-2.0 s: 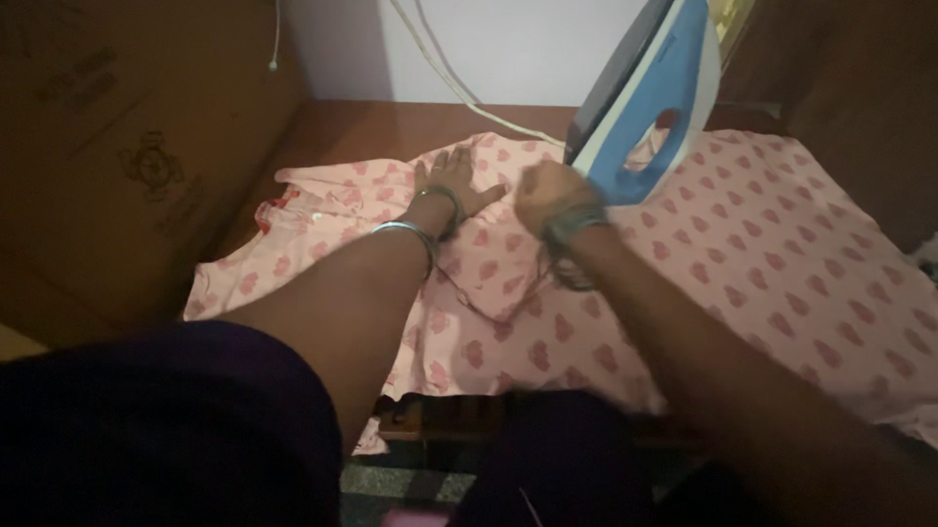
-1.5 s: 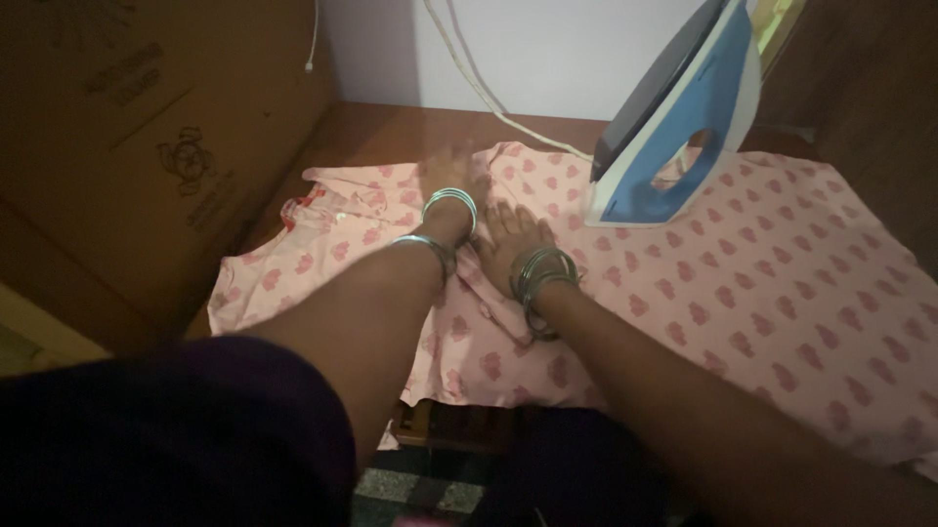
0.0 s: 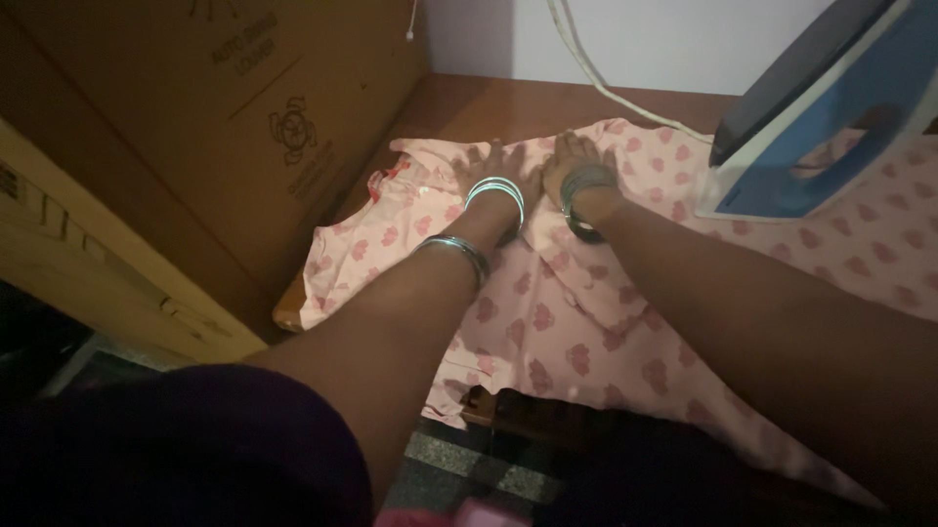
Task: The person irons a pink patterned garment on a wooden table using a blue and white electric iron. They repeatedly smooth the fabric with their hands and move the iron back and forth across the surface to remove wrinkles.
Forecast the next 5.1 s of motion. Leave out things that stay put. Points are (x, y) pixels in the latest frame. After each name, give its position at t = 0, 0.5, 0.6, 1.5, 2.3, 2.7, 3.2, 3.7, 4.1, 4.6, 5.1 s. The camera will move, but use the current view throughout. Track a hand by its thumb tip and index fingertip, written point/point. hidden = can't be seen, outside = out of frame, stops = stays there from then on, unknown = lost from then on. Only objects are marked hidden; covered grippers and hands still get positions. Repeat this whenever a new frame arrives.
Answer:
pink heart-patterned garment: (630, 293) (623, 288) (626, 289) (659, 282) (673, 304) stops
left hand: (537, 168)/(518, 141) (549, 163)/(546, 124) (558, 169)/(566, 141) (595, 176)/(546, 141) (578, 188)/(548, 146) stops
right hand: (549, 159)/(563, 134) (553, 162)/(578, 129) (560, 169)/(577, 129) (589, 168)/(593, 150) (582, 193)/(584, 163) stops

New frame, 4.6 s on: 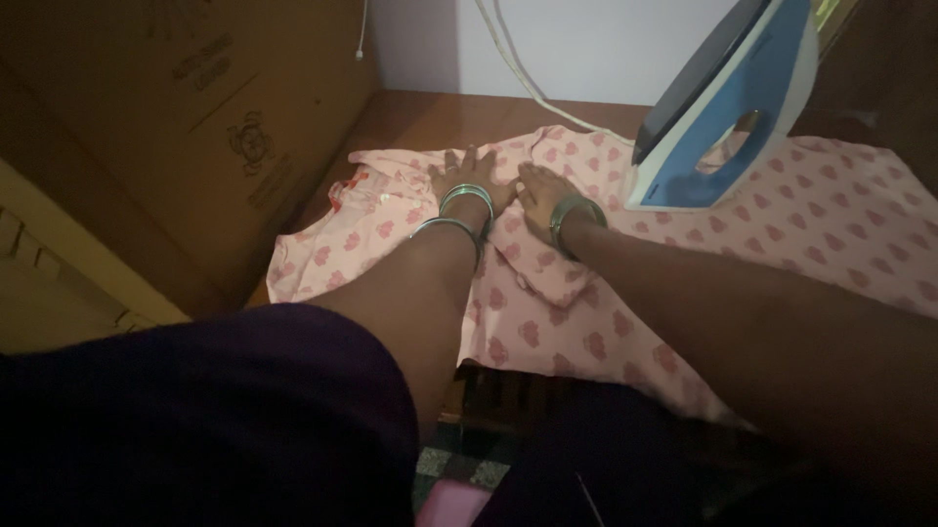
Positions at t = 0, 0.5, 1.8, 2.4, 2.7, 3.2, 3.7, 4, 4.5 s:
blue and white electric iron: (723, 105) (723, 105) (723, 105) (723, 105) (723, 105) (628, 123) (579, 153) (587, 155) (568, 151)
left hand: (517, 184)/(493, 150) (518, 186)/(492, 150) (517, 192)/(490, 159) (527, 186)/(495, 151) (527, 186)/(491, 149) (534, 194)/(457, 134) (534, 198)/(463, 134) (492, 187)/(460, 153) (436, 199)/(402, 167)
right hand: (522, 191)/(523, 168) (522, 190)/(522, 166) (519, 195)/(522, 185) (540, 171)/(554, 125) (673, 146)/(706, 102) (643, 114)/(648, 64) (573, 140)/(558, 109) (533, 134)/(559, 115) (520, 120)/(557, 97)

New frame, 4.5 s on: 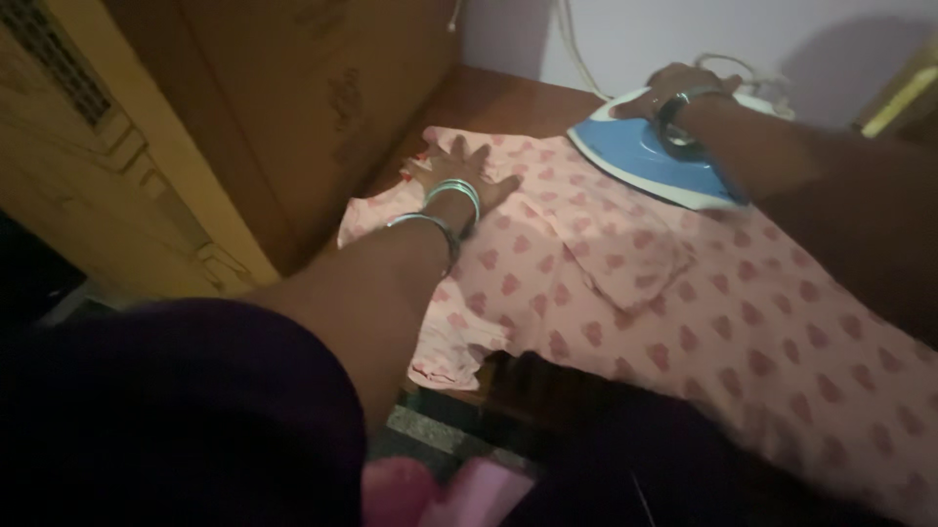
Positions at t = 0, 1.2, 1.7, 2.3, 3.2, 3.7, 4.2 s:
blue and white electric iron: (657, 154) (669, 147) (646, 134) (526, 153) (619, 157) (646, 157) (653, 157)
left hand: (516, 183)/(483, 146) (500, 162)/(473, 135) (470, 163)/(428, 120) (437, 151)/(425, 127) (435, 148)/(429, 123) (472, 165)/(431, 121) (472, 170)/(426, 119)
right hand: (612, 115)/(653, 96) (611, 121)/(646, 95) (594, 101)/(636, 65) (482, 117)/(534, 97) (587, 98)/(638, 93) (605, 108)/(658, 99) (610, 129)/(642, 103)

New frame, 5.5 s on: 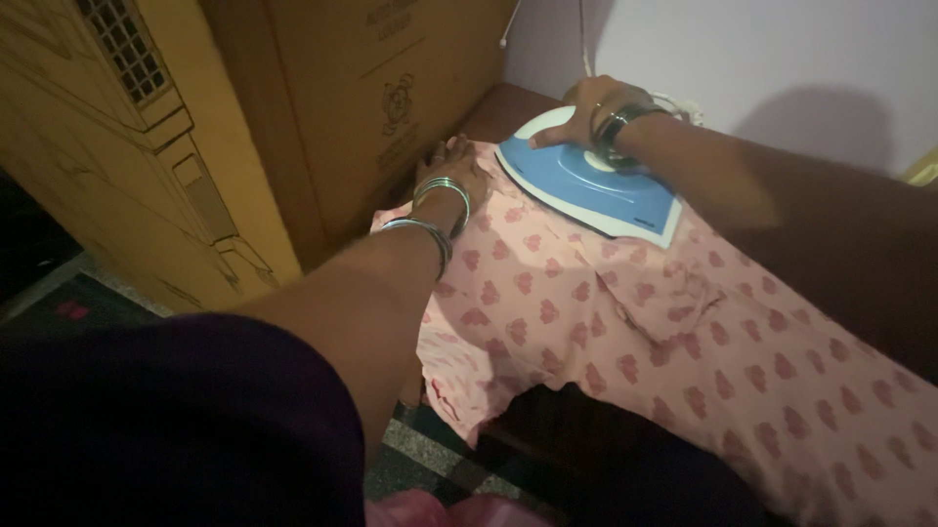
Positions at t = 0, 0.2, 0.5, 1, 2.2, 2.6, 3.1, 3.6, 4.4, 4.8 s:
blue and white electric iron: (589, 176) (585, 177) (624, 188) (616, 180) (683, 198) (686, 195) (695, 201) (699, 203) stops
left hand: (478, 174)/(467, 139) (478, 166)/(465, 139) (483, 170)/(467, 141) (501, 181)/(468, 141) (499, 181)/(468, 142) (503, 185)/(467, 138) (504, 181)/(470, 135) (559, 186)/(567, 164) (577, 224)/(554, 163) (578, 225)/(554, 165)
right hand: (533, 148)/(575, 121) (530, 146)/(574, 120) (571, 173)/(592, 130) (561, 140)/(610, 114) (638, 143)/(689, 138) (639, 144)/(696, 139) (653, 182)/(673, 143) (658, 183)/(680, 143) (652, 177)/(681, 142) (656, 196)/(673, 146)

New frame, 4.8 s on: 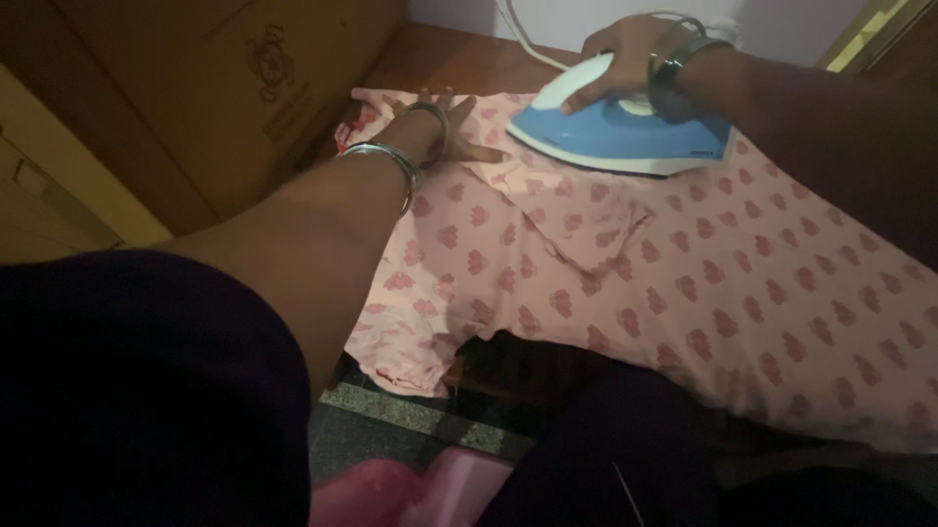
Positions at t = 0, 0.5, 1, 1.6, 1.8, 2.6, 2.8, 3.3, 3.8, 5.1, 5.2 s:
blue and white electric iron: (623, 124) (637, 127) (645, 124) (606, 95) (521, 117) (520, 134) (536, 136) (603, 137) (606, 157) (797, 124) (808, 136)
left hand: (500, 163)/(470, 100) (501, 164)/(470, 98) (495, 161)/(465, 97) (445, 160)/(397, 100) (441, 173)/(384, 101) (443, 167)/(395, 103) (443, 172)/(390, 103) (442, 170)/(392, 100) (436, 170)/(386, 118) (565, 149)/(543, 99) (566, 148)/(543, 99)
right hand: (572, 117)/(587, 59) (587, 116)/(604, 59) (588, 87)/(635, 55) (529, 80)/(572, 21) (451, 96)/(489, 53) (454, 105)/(501, 64) (471, 99)/(523, 62) (543, 94)/(597, 63) (562, 100)/(564, 93) (829, 153)/(838, 161) (834, 160)/(842, 165)

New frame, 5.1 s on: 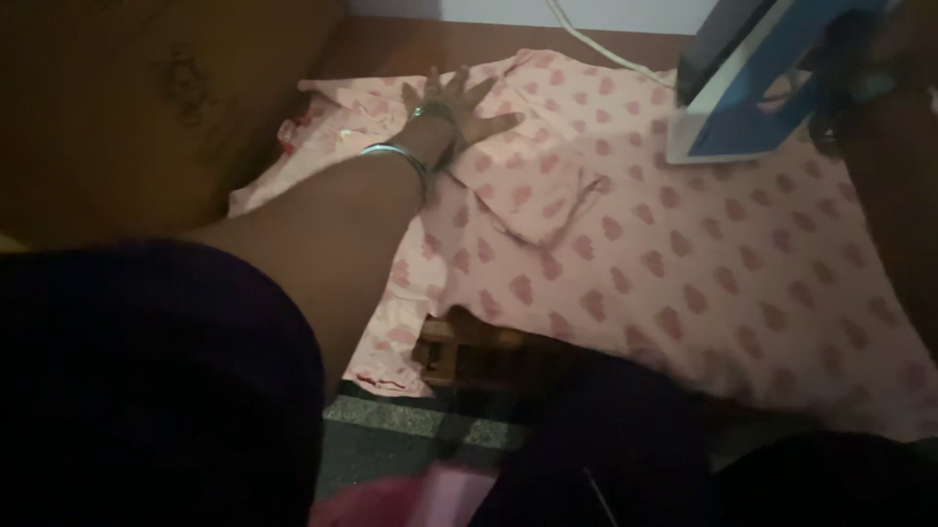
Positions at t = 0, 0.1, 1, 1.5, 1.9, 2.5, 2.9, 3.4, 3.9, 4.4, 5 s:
blue and white electric iron: (762, 76) (774, 88) (792, 81) stops
pink heart-patterned garment: (604, 220) (604, 220) (604, 220) (659, 208) (660, 217) (664, 202) (686, 214) (676, 212) (676, 209) (632, 215) (620, 207)
left hand: (520, 128)/(495, 77) (521, 126)/(495, 77) (483, 326)/(490, 200) (444, 309)/(432, 266) (452, 311)/(430, 272) (435, 248)/(408, 233) (496, 313)/(516, 255) (561, 355)/(599, 326) (566, 344)/(581, 319) (553, 224)/(545, 202) (549, 232)/(503, 165)
right hand: (803, 103)/(814, 110) (809, 109)/(819, 114) (788, 328)/(780, 336) (764, 436)/(774, 409) (763, 434)/(778, 413) (757, 413)/(770, 395) (809, 376)/(812, 350) (763, 366)/(753, 341) (769, 331)/(746, 340) (677, 237)/(686, 223) (568, 183)/(571, 163)

